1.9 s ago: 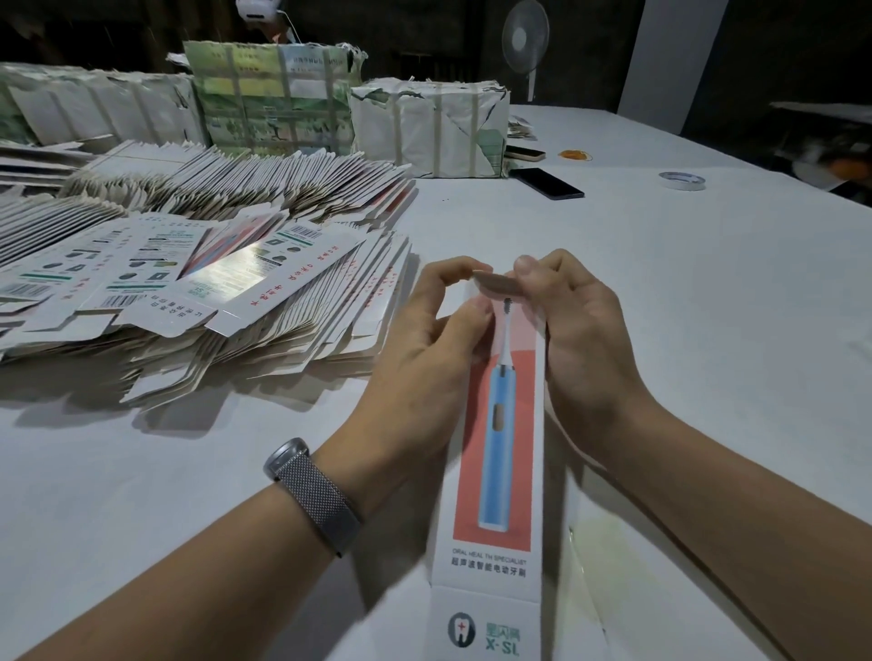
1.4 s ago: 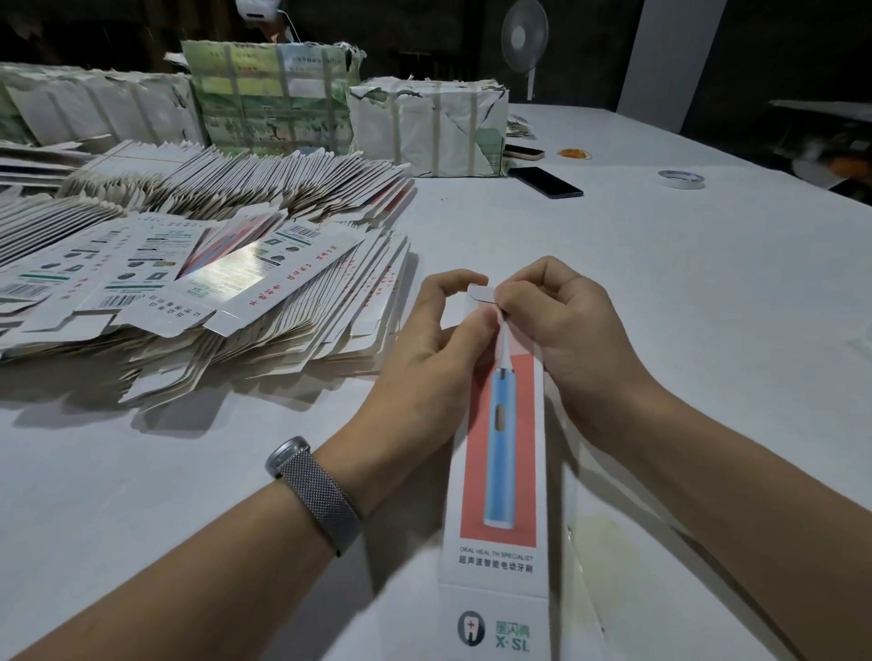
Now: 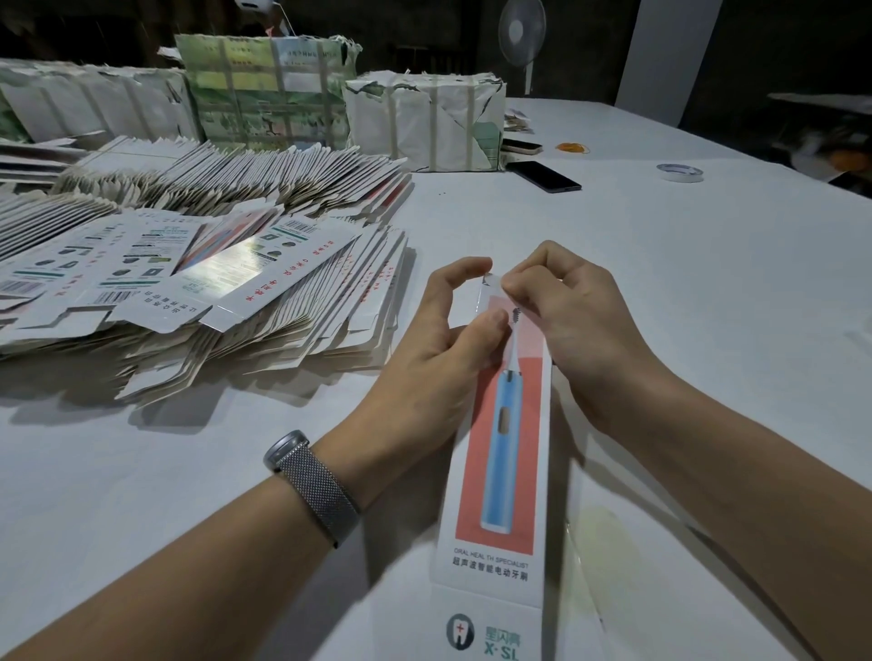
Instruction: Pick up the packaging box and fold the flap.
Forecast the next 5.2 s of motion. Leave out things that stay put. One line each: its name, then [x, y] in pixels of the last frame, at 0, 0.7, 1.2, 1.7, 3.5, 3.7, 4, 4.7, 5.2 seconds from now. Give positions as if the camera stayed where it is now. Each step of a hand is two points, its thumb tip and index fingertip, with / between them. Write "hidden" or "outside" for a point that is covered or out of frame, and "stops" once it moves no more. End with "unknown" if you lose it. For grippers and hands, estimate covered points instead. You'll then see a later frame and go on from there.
toothbrush packaging box: [501, 444] [496, 435] [487, 430] [480, 407] outside outside outside hidden hidden
toothbrush packaging box: [240, 273] [240, 273] [240, 273] [240, 273] [240, 273] [240, 273] [240, 273] [356, 271] [477, 331]
left hand: [500, 307]/[498, 269] [486, 291]/[485, 273] [475, 277]/[470, 266] [448, 266]/[447, 251] unknown
right hand: [509, 274]/[520, 301] [525, 242]/[520, 281] [513, 252]/[509, 279] [489, 262]/[488, 254] outside [795, 306]/[773, 289] [441, 279]/[429, 280] [410, 231]/[392, 240] [488, 251]/[502, 227]

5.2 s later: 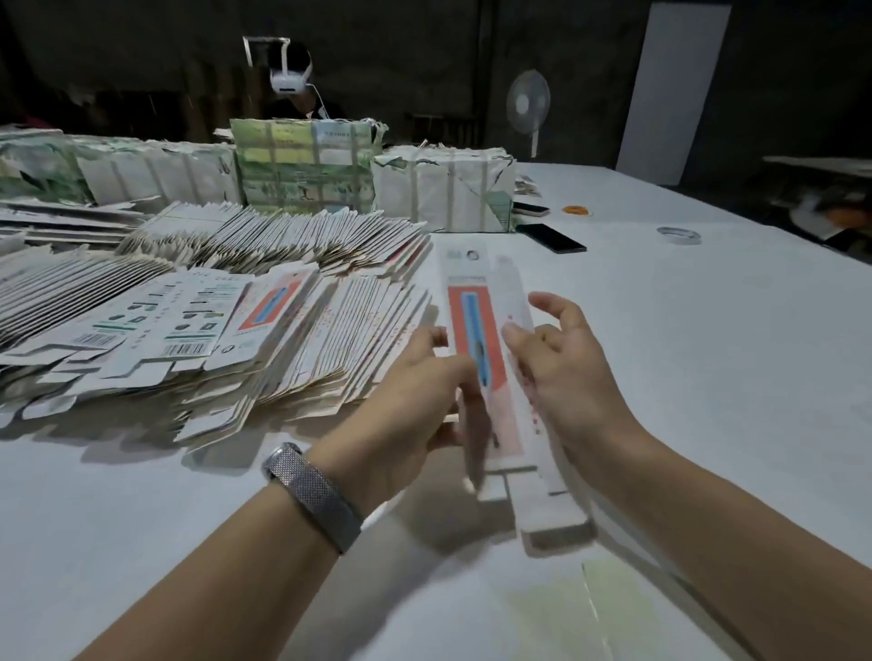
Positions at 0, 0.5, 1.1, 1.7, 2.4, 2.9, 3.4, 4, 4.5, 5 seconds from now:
toothbrush packaging box: [500, 388] [495, 411] [480, 412] [491, 428] [501, 429] [517, 431] [510, 442] [530, 443] [509, 461] [526, 470]
left hand: [471, 381]/[488, 343] [483, 344]/[442, 317] [473, 333]/[458, 310] [498, 318]/[476, 304] [485, 336]/[526, 333] [496, 335]/[522, 337] [487, 327]/[485, 289] [496, 339]/[492, 307] [494, 339]/[503, 329] [503, 353]/[507, 335]
right hand: [506, 316]/[518, 294] [502, 348]/[508, 308] [480, 365]/[498, 311] [486, 371]/[470, 320] [519, 348]/[519, 290] [521, 337]/[522, 287] [523, 340]/[515, 292] [537, 347]/[521, 289] [534, 365]/[517, 339] [540, 349]/[527, 340]

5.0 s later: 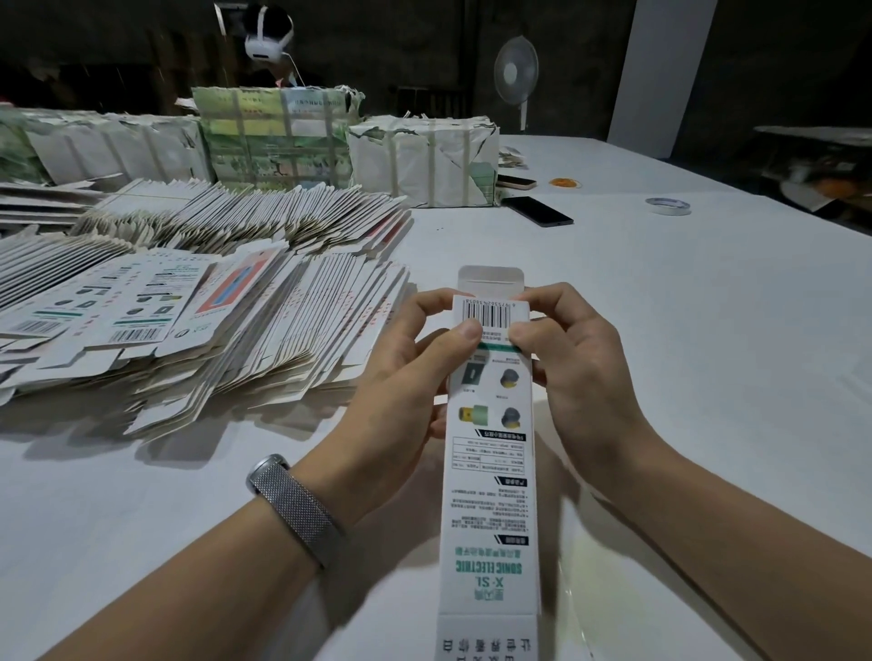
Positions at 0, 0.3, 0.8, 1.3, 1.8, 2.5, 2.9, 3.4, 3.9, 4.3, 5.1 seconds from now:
toothbrush packaging box: [490, 457] [502, 449] [501, 451] [500, 463] [517, 469] [529, 488] [533, 480] [540, 487] [527, 495] [533, 478] [517, 450]
left hand: [473, 330]/[478, 311] [489, 320]/[471, 306] [475, 329]/[465, 302] [483, 317]/[468, 305] [488, 335]/[485, 316] [518, 345]/[506, 334] [520, 364]/[516, 320] [527, 382]/[526, 309] [526, 387]/[528, 322] [516, 373]/[509, 320] [496, 353]/[489, 296]
right hand: [513, 325]/[500, 315] [513, 317]/[519, 285] [511, 315]/[492, 293] [510, 321]/[491, 299] [502, 323]/[506, 325] [489, 339]/[504, 348] [508, 319]/[511, 334] [518, 317]/[524, 332] [517, 328]/[548, 343] [520, 294]/[507, 336] [499, 324]/[501, 302]

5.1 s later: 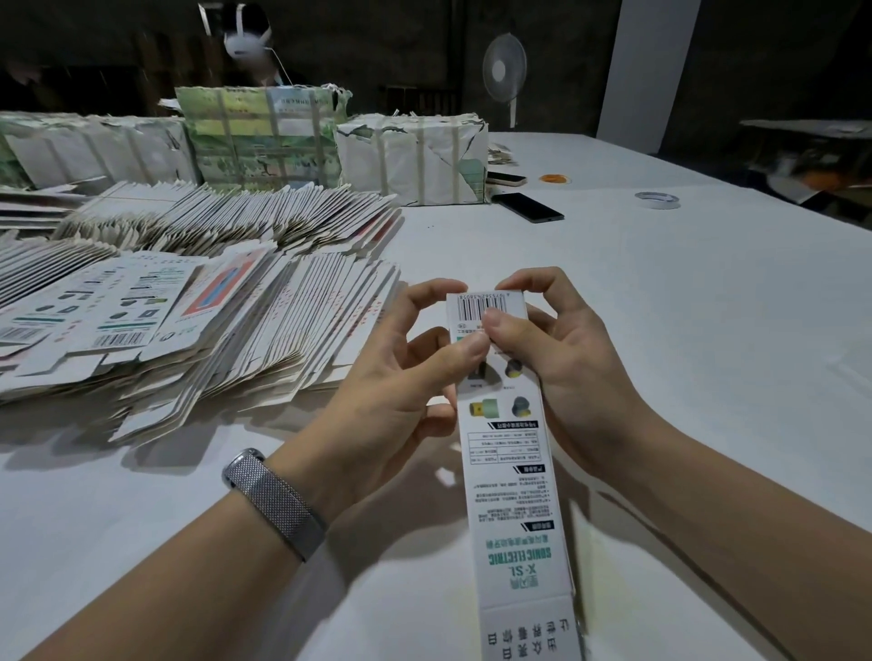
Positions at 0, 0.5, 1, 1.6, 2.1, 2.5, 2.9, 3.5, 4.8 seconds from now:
toothbrush packaging box: [505, 447] [505, 442] [515, 427] outside outside outside outside outside hidden
toothbrush packaging box: [124, 305] [124, 305] [124, 305] [124, 305] [124, 305] [124, 305] [201, 292] [425, 213] [467, 429]
left hand: [488, 350]/[480, 292] [486, 330]/[476, 293] [450, 308]/[422, 291] [440, 297]/[433, 272] [444, 307]/[444, 307] [295, 294]/[278, 253] [291, 338]/[291, 281] [353, 264]/[367, 205] [443, 293]/[523, 322]
right hand: [490, 320]/[492, 298] [483, 308]/[491, 290] [442, 378]/[441, 288] [790, 397]/[808, 367] [821, 359]/[829, 314] [388, 352]/[379, 333] [324, 331]/[312, 331] [424, 270]/[434, 257] [448, 324]/[449, 283]

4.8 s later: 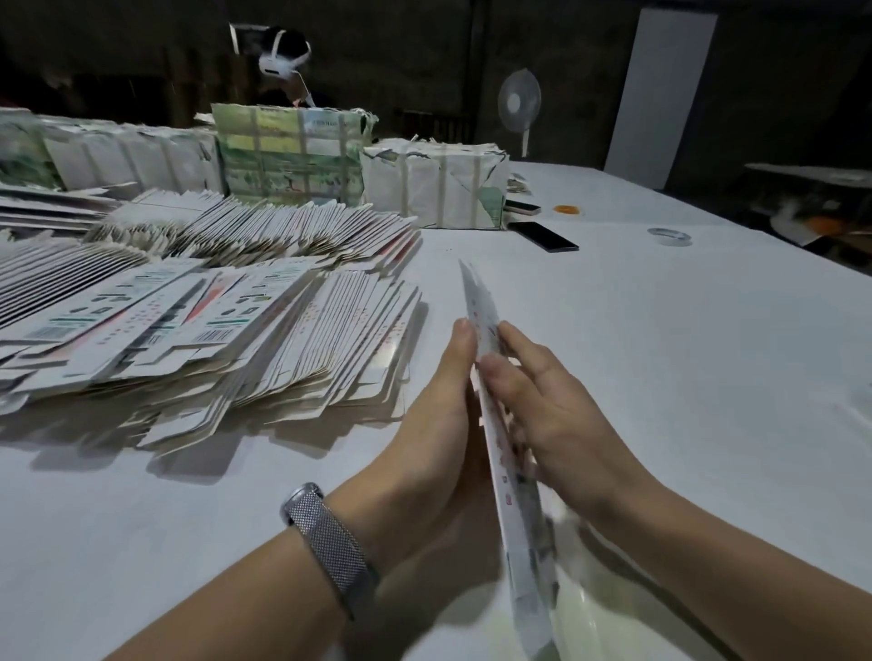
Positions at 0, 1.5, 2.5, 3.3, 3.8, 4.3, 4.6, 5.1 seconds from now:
toothbrush packaging box: [507, 457] [508, 439] [530, 465] [535, 490] [536, 485] [548, 485] [552, 497] [533, 526]
left hand: [482, 320]/[556, 352] [483, 348]/[473, 318] [485, 352]/[493, 308] [498, 371]/[516, 332] [500, 372]/[493, 311] [514, 364]/[523, 328] [522, 369]/[533, 335] [506, 362]/[515, 380]
right hand: [489, 351]/[488, 311] [529, 367]/[490, 311] [526, 366]/[519, 300] [535, 362]/[539, 337] [537, 361]/[512, 335] [544, 323]/[526, 336] [547, 328]/[544, 360] [518, 358]/[527, 376]

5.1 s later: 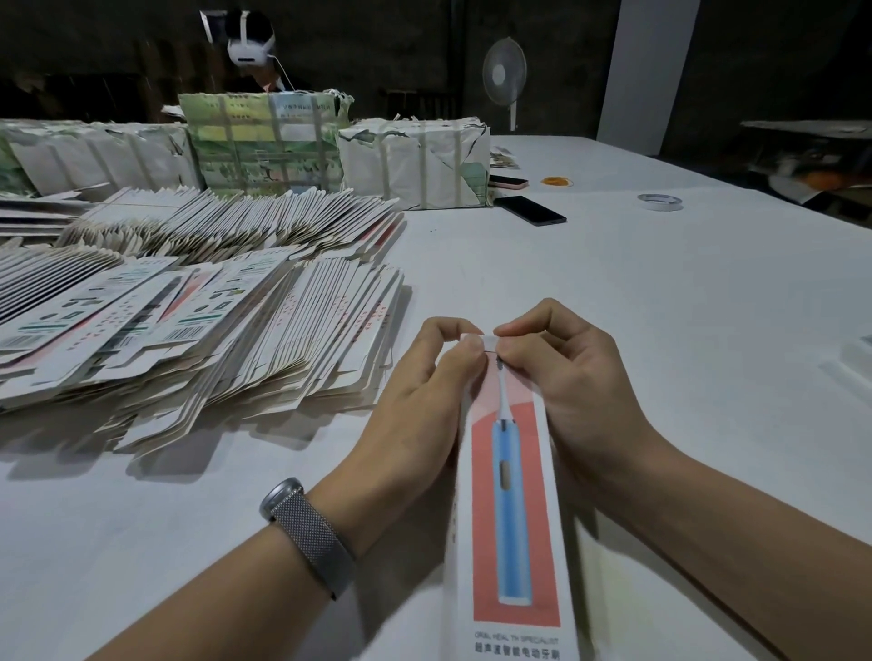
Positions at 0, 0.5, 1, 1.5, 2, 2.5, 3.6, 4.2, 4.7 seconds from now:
toothbrush packaging box: [508, 504] [496, 500] [494, 480] [499, 478] [506, 476] [495, 491] [503, 480] [500, 450] [522, 468]
left hand: [478, 340]/[489, 357] [480, 346]/[488, 351] [484, 346]/[493, 328] [483, 347]/[491, 305] [491, 347]/[497, 305] [488, 350]/[497, 329] [481, 340]/[478, 322] [428, 320]/[434, 310] [457, 332]/[446, 309]
right hand: [491, 335]/[500, 352] [477, 341]/[492, 362] [497, 325]/[502, 339] [506, 319]/[500, 328] [513, 316]/[512, 335] [509, 318]/[507, 345] [501, 314]/[502, 333] [450, 378]/[451, 307] [452, 402]/[459, 341]

